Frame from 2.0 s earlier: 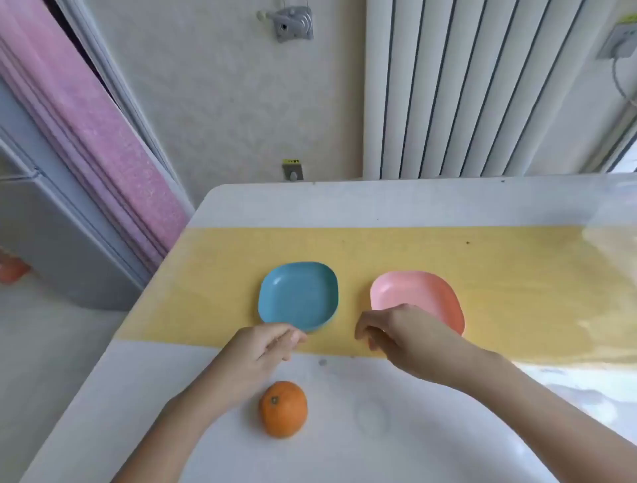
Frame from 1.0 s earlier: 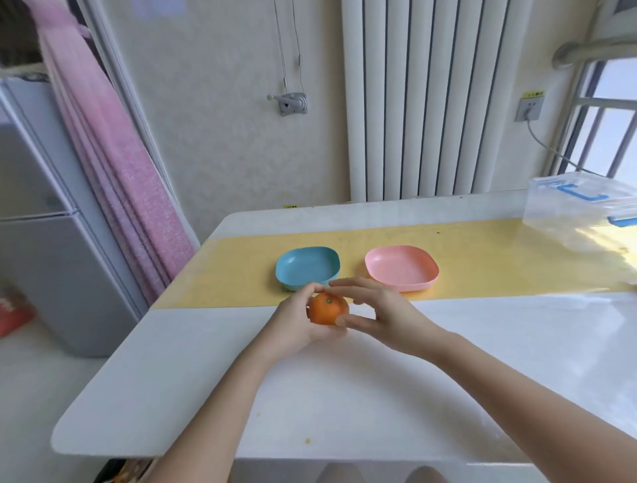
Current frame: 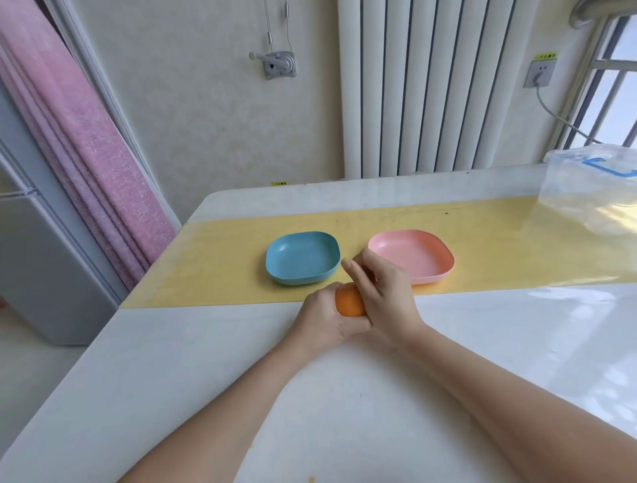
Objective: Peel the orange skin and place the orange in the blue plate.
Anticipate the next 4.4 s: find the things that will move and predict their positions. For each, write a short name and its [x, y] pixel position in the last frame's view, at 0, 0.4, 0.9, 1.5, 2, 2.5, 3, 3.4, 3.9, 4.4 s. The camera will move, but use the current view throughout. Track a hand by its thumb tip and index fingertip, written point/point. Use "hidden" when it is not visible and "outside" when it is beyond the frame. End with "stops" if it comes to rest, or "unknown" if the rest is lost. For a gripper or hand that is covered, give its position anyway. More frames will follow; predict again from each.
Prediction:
orange: [350, 301] [351, 302] [329, 286] [329, 285] [334, 284] [343, 294] [326, 276] [326, 277] [332, 285] [340, 291]
left hand: [371, 322]/[355, 308] [373, 323]/[357, 309] [349, 296]/[329, 269] [352, 301]/[335, 265] [361, 307]/[347, 278] [366, 321]/[357, 307] [357, 301]/[340, 265] [349, 293]/[336, 261] [354, 294]/[342, 290] [351, 296]/[340, 305]
right hand: [346, 260]/[360, 281] [345, 262]/[359, 282] [338, 290]/[347, 275] [338, 289]/[339, 270] [344, 251]/[341, 264] [347, 256]/[352, 279] [338, 273]/[342, 259] [342, 277]/[336, 260] [345, 244]/[345, 264] [348, 245]/[355, 274]

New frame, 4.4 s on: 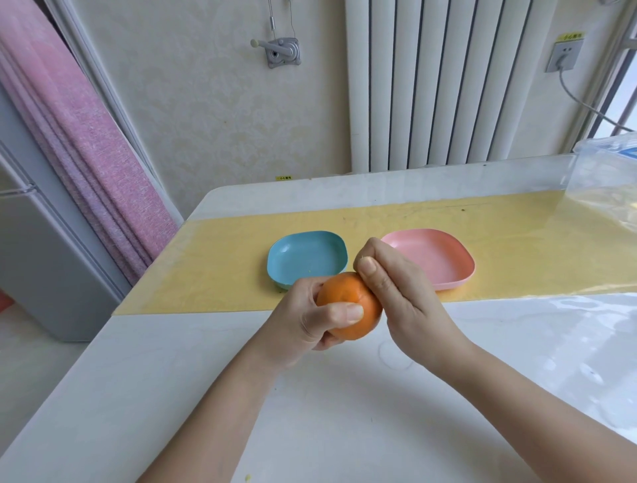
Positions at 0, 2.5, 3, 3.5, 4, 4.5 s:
orange: [349, 306] [360, 299] [334, 299] [345, 317] [352, 328] [353, 328]
left hand: [363, 314]/[349, 320] [362, 293]/[369, 299] [345, 278]/[355, 302] [349, 280]/[366, 318] [361, 286]/[383, 328] [359, 295]/[381, 335]
right hand: [358, 254]/[366, 287] [376, 255]/[366, 274] [345, 286]/[347, 270] [351, 275]/[358, 298] [358, 271]/[363, 307] [360, 269]/[375, 313]

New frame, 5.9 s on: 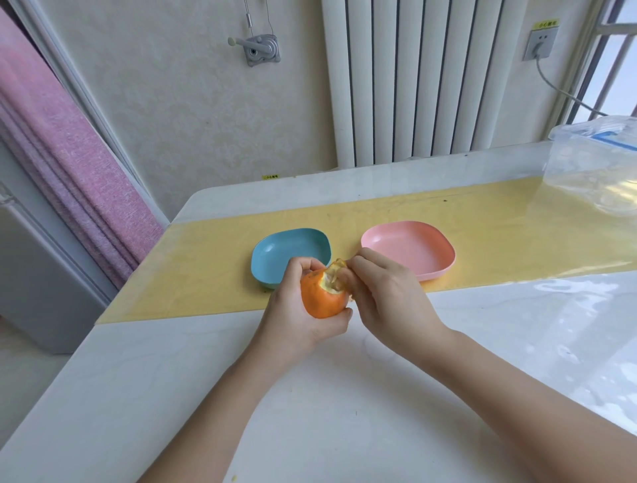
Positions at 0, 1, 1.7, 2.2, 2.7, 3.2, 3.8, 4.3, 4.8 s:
orange: [324, 293] [328, 292] [311, 270] [303, 270] [310, 284] [315, 287] [311, 296] [314, 301] [307, 288]
piece of orange peel: [337, 269] [346, 262] [372, 242] [343, 316] stops
left hand: [354, 313]/[328, 272] [358, 313]/[333, 266] [350, 294]/[315, 245] [320, 275]/[313, 245] [329, 305]/[321, 262] [342, 308]/[329, 265] [313, 276]/[332, 278] [318, 279]/[333, 291] [304, 267]/[324, 273]
right hand: [347, 265]/[353, 286] [348, 258]/[337, 262] [378, 236]/[365, 243] [340, 288]/[340, 285] [328, 290]/[319, 274] [337, 292]/[326, 294] [320, 308]/[350, 291] [319, 310]/[359, 307] [318, 302]/[352, 287]

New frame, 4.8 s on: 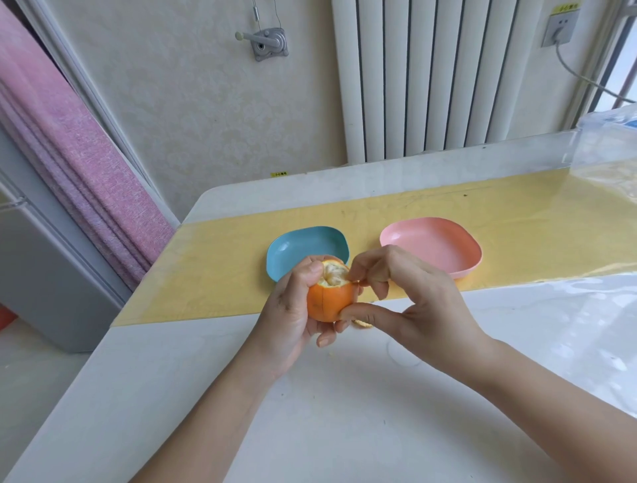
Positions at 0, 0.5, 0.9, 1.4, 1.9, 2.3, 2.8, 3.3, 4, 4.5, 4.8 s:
orange: [331, 292] [342, 304] [339, 300] [335, 292] [330, 280] [328, 278] [353, 291] [356, 295] [354, 297] [363, 297] [345, 293]
piece of orange peel: hidden hidden hidden hidden [354, 266] [361, 264] [382, 279] [379, 278] [374, 270] [394, 248] [380, 282]
left hand: [329, 269]/[347, 275] [339, 280]/[351, 285] [337, 276]/[350, 279] [325, 269]/[340, 275] [322, 261]/[340, 262] [331, 273]/[328, 252] [379, 306]/[355, 257] [359, 276]/[371, 289] [375, 300]/[366, 279] [384, 316]/[371, 272] [358, 304]/[354, 275]
right hand: [344, 307]/[381, 291] [344, 320]/[389, 303] [347, 307]/[382, 305] [346, 301]/[375, 296] [345, 295]/[366, 272] [358, 278]/[346, 256] [380, 284]/[367, 280] [374, 272]/[362, 263] [374, 257]/[364, 265] [395, 244]/[382, 254] [376, 265]/[365, 273]

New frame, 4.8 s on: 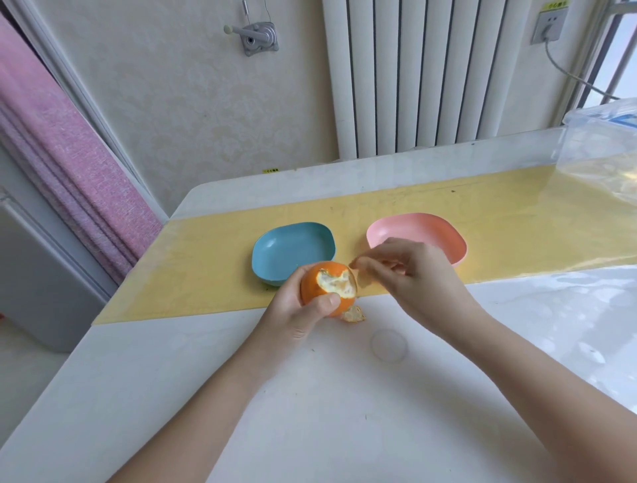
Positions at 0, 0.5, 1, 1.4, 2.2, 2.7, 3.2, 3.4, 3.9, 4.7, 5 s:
orange: [328, 288] [326, 298] [327, 304] [329, 306] [329, 302] [329, 297] [315, 284] [304, 269] [321, 290] [330, 302] [329, 301]
piece of orange peel: [362, 276] hidden hidden hidden hidden [368, 313] stops
piece of orange peel: hidden hidden hidden hidden hidden [350, 279] [369, 255] [362, 261] hidden hidden hidden
left hand: [340, 299]/[339, 270] [349, 320]/[344, 288] [354, 328]/[344, 291] [354, 332]/[345, 292] [364, 328]/[340, 278] [362, 322]/[339, 272] [352, 299]/[323, 260] [335, 280]/[309, 242] [357, 319]/[331, 263] [370, 327]/[344, 280] [365, 328]/[342, 280]
right hand: [360, 260]/[349, 268] [343, 297]/[333, 276] [344, 310]/[350, 302] [340, 303]/[327, 291] [348, 297]/[328, 283] [354, 278]/[337, 278] [374, 254]/[356, 260] [367, 252]/[345, 257] [339, 304]/[325, 258] [347, 317]/[333, 285] [338, 310]/[326, 273]

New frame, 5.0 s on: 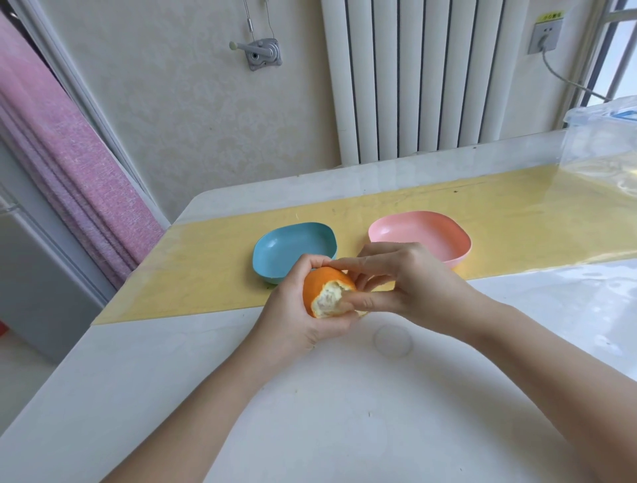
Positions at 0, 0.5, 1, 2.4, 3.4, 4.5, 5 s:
orange: [329, 293] [330, 291] [326, 283] [316, 283] [320, 286] [320, 287] [332, 301]
piece of orange peel: hidden [348, 279] [348, 259] hidden hidden hidden hidden
left hand: [366, 320]/[342, 271] [365, 314]/[340, 269] [369, 301]/[332, 256] [327, 274]/[326, 259] [328, 276]/[332, 269] [326, 274]/[331, 267] [344, 289]/[342, 283]
right hand: [338, 299]/[325, 264] [353, 294]/[342, 289] [359, 257]/[340, 248] [335, 287]/[319, 269] [334, 292]/[334, 278] [336, 274]/[324, 261] [354, 292]/[357, 301]

